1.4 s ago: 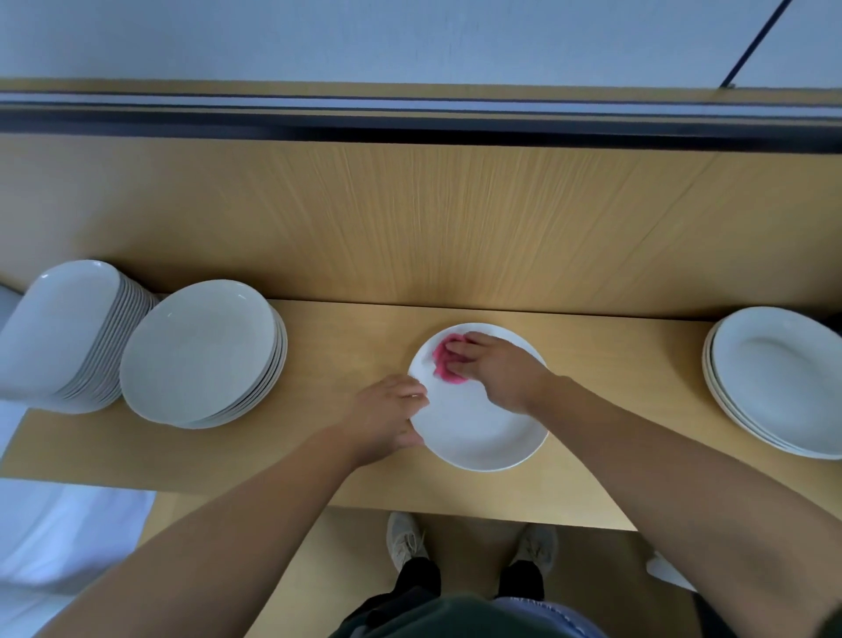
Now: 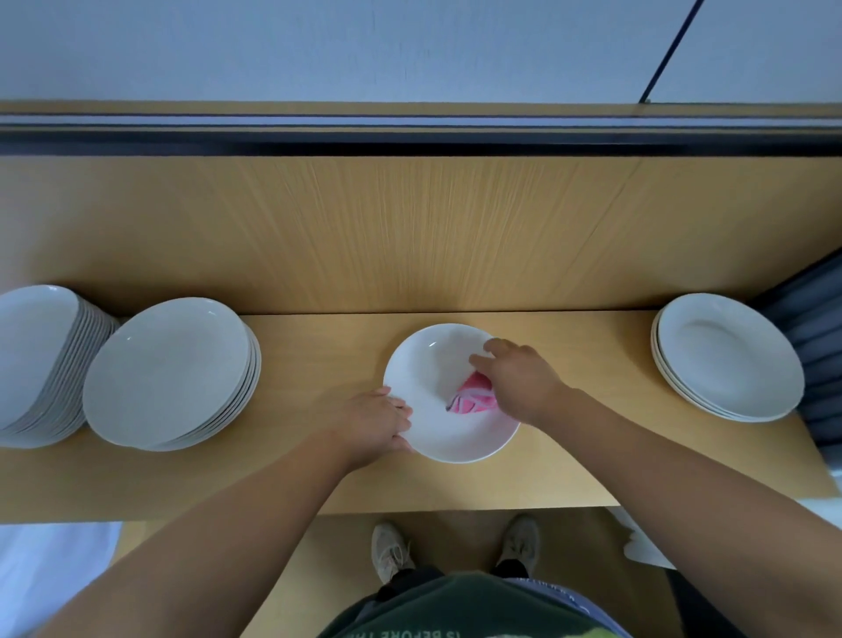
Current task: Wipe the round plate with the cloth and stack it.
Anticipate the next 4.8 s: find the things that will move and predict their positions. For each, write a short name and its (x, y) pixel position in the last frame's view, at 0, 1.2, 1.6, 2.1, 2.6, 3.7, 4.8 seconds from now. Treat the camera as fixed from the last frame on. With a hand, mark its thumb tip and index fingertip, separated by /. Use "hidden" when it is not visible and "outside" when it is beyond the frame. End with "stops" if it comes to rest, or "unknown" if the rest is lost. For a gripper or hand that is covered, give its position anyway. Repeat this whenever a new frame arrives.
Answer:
pink cloth: (474, 395) (469, 453) (521, 375) (543, 357) (557, 294) (383, 330) (427, 345)
round white plate: (451, 393) (452, 393) (452, 392) (458, 385) (525, 357) (407, 383) (417, 398)
left hand: (418, 436)/(411, 423) (411, 442)/(404, 434) (499, 454)/(483, 411) (477, 438)/(486, 411) (519, 352)/(493, 356) (388, 403)/(372, 350) (399, 424)/(374, 357)
right hand: (490, 380)/(472, 361) (494, 446)/(454, 448) (547, 379)/(504, 370) (571, 362)/(527, 358) (575, 299)/(539, 288) (409, 338)/(371, 318) (437, 348)/(421, 357)

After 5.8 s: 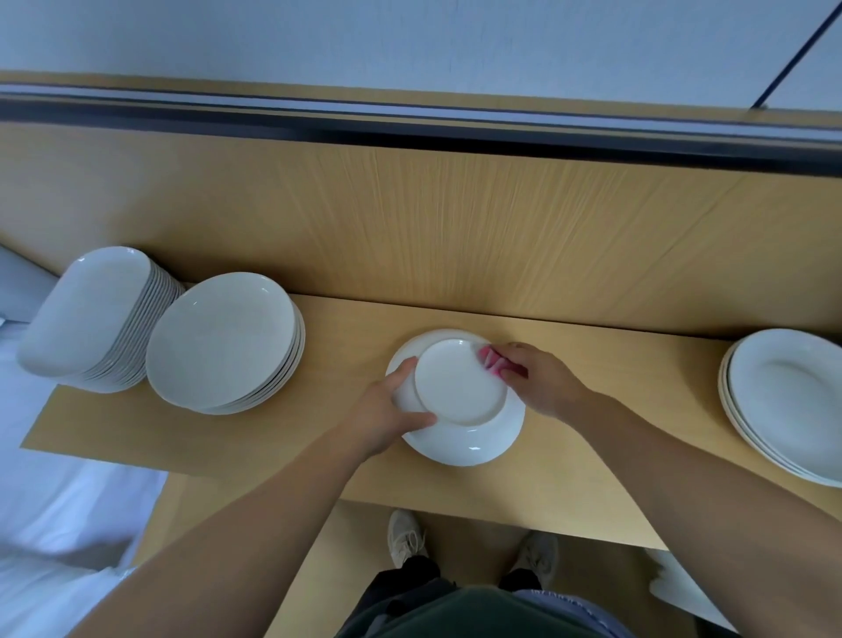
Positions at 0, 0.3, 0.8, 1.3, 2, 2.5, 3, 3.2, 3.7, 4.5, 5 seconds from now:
pink cloth: (496, 362) (502, 370) (477, 358) (453, 352) (511, 396) (574, 350) (664, 363) (661, 374) (564, 377) (389, 369) (356, 368)
round white plate: (455, 397) (457, 391) (461, 388) (462, 386) (463, 382) (473, 345) (488, 333) (449, 336) (388, 319) (274, 316) (284, 319)
left hand: (434, 417)/(414, 358) (438, 410)/(417, 350) (445, 409)/(425, 349) (449, 409)/(427, 348) (453, 405)/(433, 343) (494, 365)/(476, 306) (547, 388)/(546, 355) (520, 401)/(527, 372) (415, 449)/(431, 434) (221, 424)/(234, 407) (227, 395)/(240, 383)
right hand: (509, 371)/(488, 372) (510, 386)/(503, 358) (491, 372)/(480, 353) (464, 376)/(457, 361) (535, 403)/(510, 406) (591, 356)/(575, 366) (676, 370)/(655, 373) (674, 381)/(660, 394) (579, 383)/(561, 395) (408, 377)/(385, 381) (374, 377)/(345, 366)

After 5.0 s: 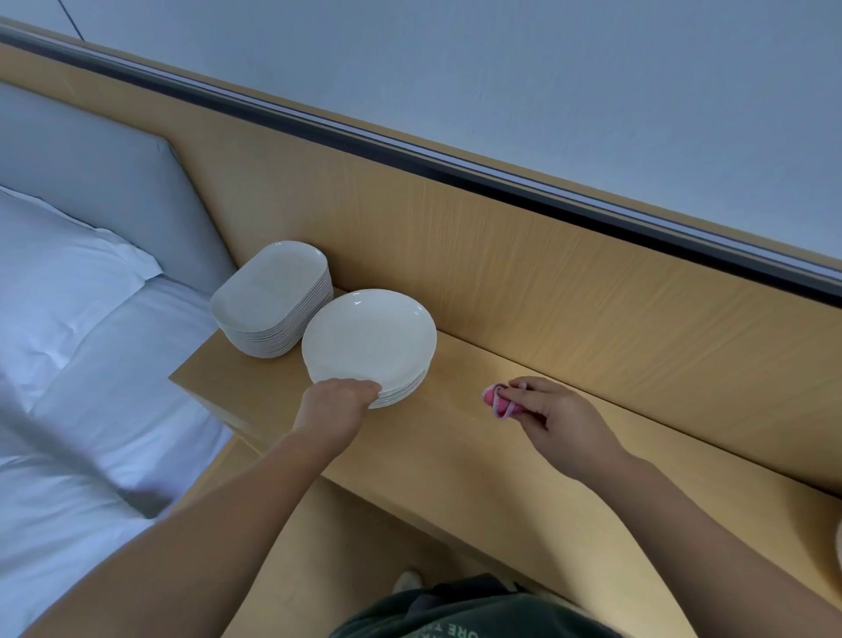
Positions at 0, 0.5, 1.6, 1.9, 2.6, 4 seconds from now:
pink cloth: (501, 401) (590, 427) outside outside outside (576, 427)
round white plate: (370, 343) (338, 340) stops
round white plate: outside outside outside outside (838, 542) (597, 477)
left hand: (369, 390)/(377, 383) (475, 390)/(466, 385) outside/(841, 508) outside (764, 471)/(771, 466) (547, 486)/(542, 419)
right hand: (515, 414)/(493, 396) (607, 440)/(591, 443) outside outside outside (574, 452)/(576, 416)

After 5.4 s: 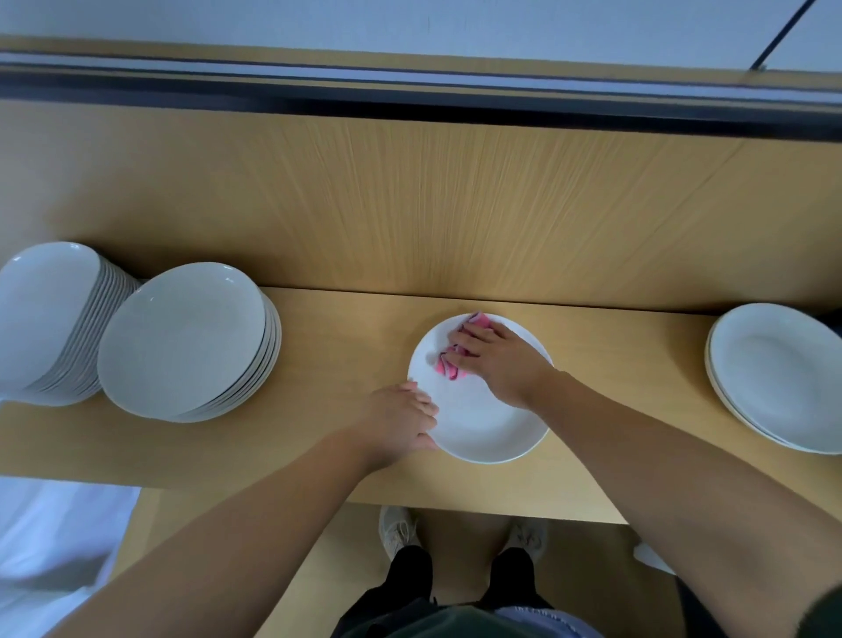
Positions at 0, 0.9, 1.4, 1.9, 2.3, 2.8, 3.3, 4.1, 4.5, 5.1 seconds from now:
pink cloth: (458, 353) (479, 438) (552, 404) (582, 386) (607, 336) (634, 295) (502, 302) (461, 319) (484, 338) (487, 339)
round white plate: (482, 388) (480, 386) (480, 392) (480, 386) (502, 370) (577, 395) (484, 392) (456, 390) (463, 400) (453, 388)
left hand: (444, 435)/(438, 418) (438, 431)/(433, 423) (490, 460)/(495, 416) (489, 456)/(511, 417) (503, 399)/(519, 360) (575, 364)/(565, 351) (464, 399)/(459, 331) (430, 407)/(419, 345) (445, 424)/(428, 348) (435, 408)/(408, 341)
right hand: (482, 364)/(454, 359) (483, 474)/(469, 440) (580, 421)/(543, 394) (617, 398)/(576, 382) (641, 351)/(605, 327) (662, 309)/(629, 277) (526, 311)/(493, 291) (473, 328)/(450, 318) (493, 350)/(473, 345) (494, 347)/(474, 335)

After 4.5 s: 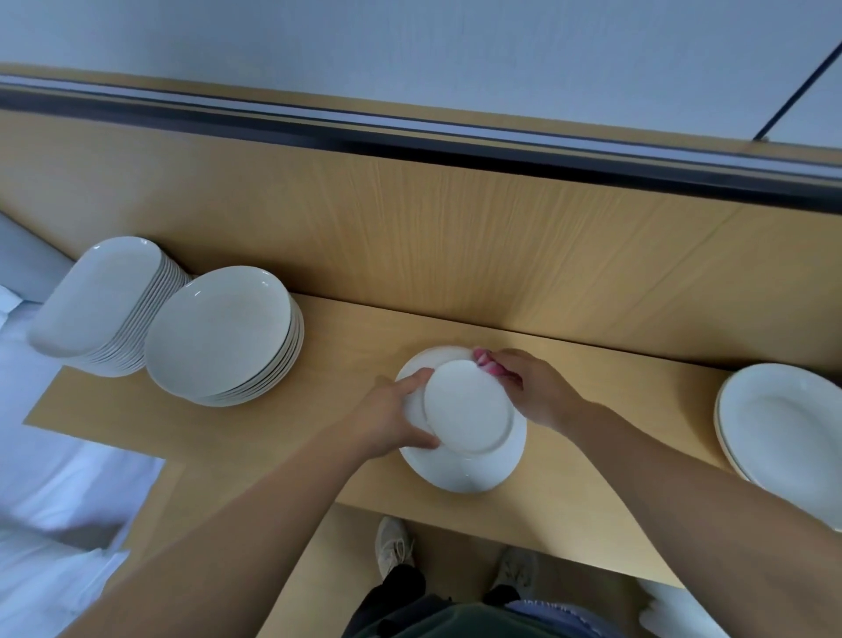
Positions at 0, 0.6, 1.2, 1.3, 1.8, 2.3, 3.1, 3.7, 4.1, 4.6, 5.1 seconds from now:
pink cloth: (489, 363) (493, 364) (504, 374) (504, 373) (500, 423) (474, 356) (487, 372) (510, 413) (574, 373) (642, 364) (491, 358)
round white plate: (460, 418) (453, 407) (459, 403) (458, 402) (461, 402) (466, 400) (471, 393) (478, 389) (510, 384) (518, 361) (329, 341)
left hand: (440, 439)/(434, 365) (433, 423)/(417, 357) (437, 421)/(412, 364) (435, 417)/(416, 362) (442, 420)/(425, 362) (453, 418)/(435, 359) (454, 413)/(440, 352) (467, 410)/(451, 348) (504, 384)/(484, 344) (510, 388)/(509, 356) (338, 413)/(348, 389)
right hand: (497, 375)/(478, 368) (498, 373)/(481, 359) (521, 388)/(498, 381) (521, 389)/(496, 380) (513, 443)/(497, 416) (488, 380)/(475, 347) (514, 387)/(488, 379) (531, 419)/(502, 415) (593, 381)/(565, 380) (659, 376)/(630, 372) (517, 367)/(480, 361)

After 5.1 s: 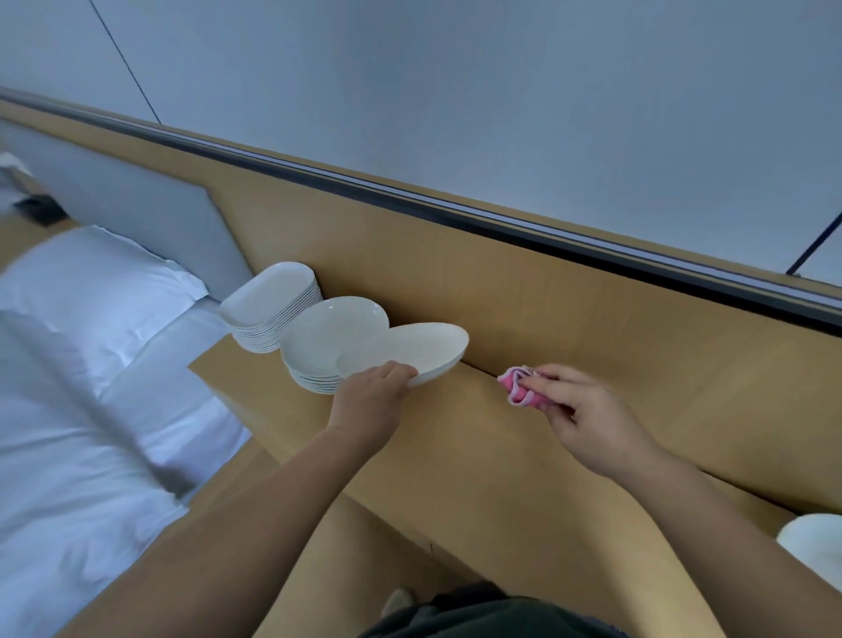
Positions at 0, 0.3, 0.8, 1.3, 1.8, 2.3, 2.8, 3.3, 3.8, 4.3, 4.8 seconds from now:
pink cloth: (521, 387) (450, 363) (402, 350) (433, 367) (662, 515) outside outside outside outside (627, 447) (549, 417)
round white plate: (404, 354) (343, 342) (332, 334) (324, 337) stops
round white plate: (816, 546) (816, 546) (816, 546) (816, 546) (816, 546) (816, 546) outside outside (799, 555) (556, 474) (524, 463)
left hand: (396, 404)/(408, 385) (332, 392)/(347, 371) (318, 362)/(338, 350) (357, 359)/(367, 352) (554, 435)/(565, 429) (750, 519)/(741, 514) (795, 543)/(804, 532) (780, 526)/(773, 499) (705, 482)/(712, 478) (501, 430)/(507, 412) (479, 427)/(475, 412)
right hand: (542, 402)/(512, 384) (469, 375)/(440, 364) (416, 359)/(395, 358) (447, 377)/(428, 380) (674, 537)/(648, 519) outside outside outside outside (646, 468)/(617, 447) (562, 429)/(541, 420)

